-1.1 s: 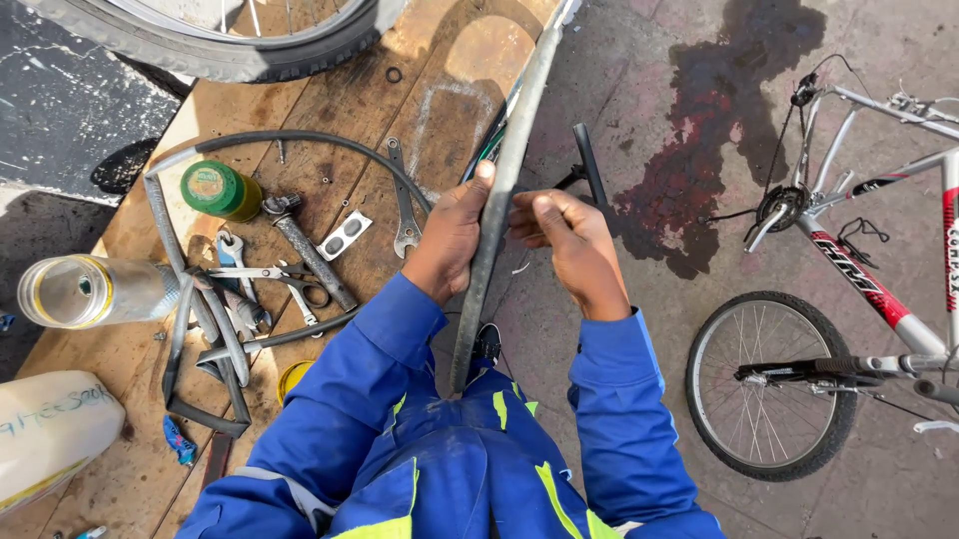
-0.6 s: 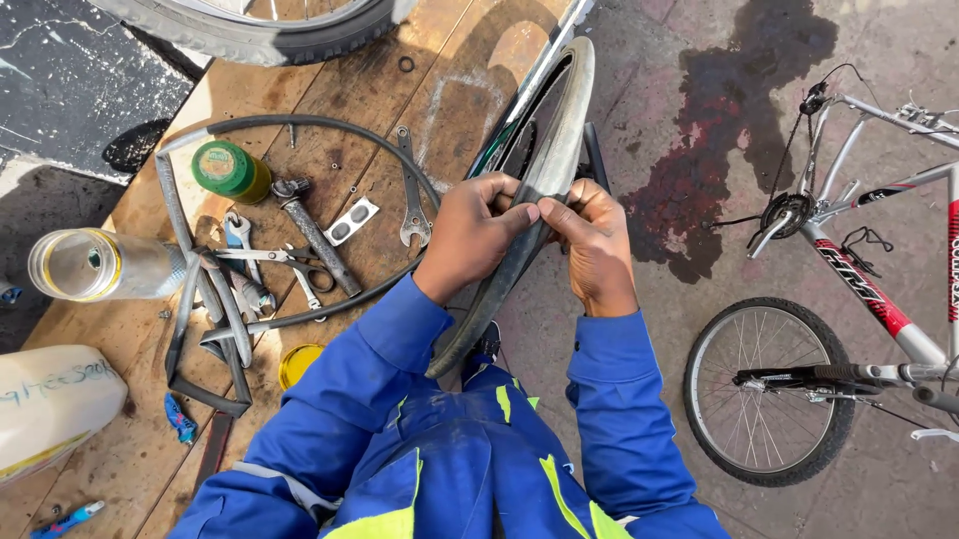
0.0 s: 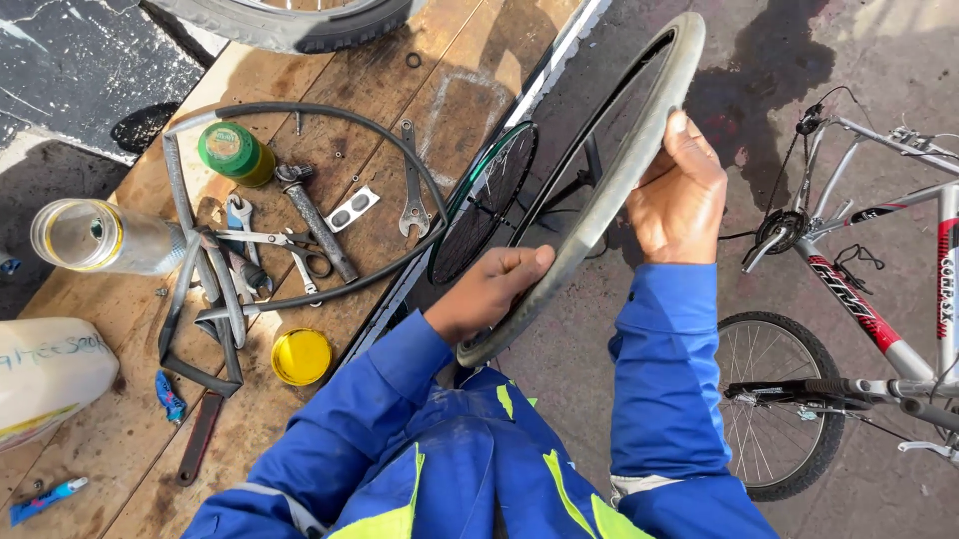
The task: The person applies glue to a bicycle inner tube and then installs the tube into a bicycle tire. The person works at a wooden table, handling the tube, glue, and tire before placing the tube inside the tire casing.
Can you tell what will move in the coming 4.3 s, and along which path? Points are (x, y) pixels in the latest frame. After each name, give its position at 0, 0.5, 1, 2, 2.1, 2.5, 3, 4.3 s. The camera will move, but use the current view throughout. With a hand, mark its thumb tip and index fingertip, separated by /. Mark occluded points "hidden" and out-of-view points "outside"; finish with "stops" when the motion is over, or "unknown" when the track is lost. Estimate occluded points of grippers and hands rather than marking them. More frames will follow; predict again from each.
thin grey bicycle tire: (599, 202) (567, 196) (569, 193) (523, 204) (520, 208) (505, 212) (511, 222) outside
left hand: (548, 247)/(540, 285) (535, 192)/(535, 234) (501, 229)/(497, 280) (499, 191)/(506, 237) (499, 195)/(504, 238) (481, 180)/(494, 219) (486, 190)/(499, 237) outside
right hand: (667, 121)/(651, 128) (548, 220)/(556, 210) (633, 135)/(627, 147) (515, 245)/(524, 228) (518, 246)/(526, 233) (546, 273)/(546, 274) (569, 277)/(548, 278) (395, 43)/(426, 22)

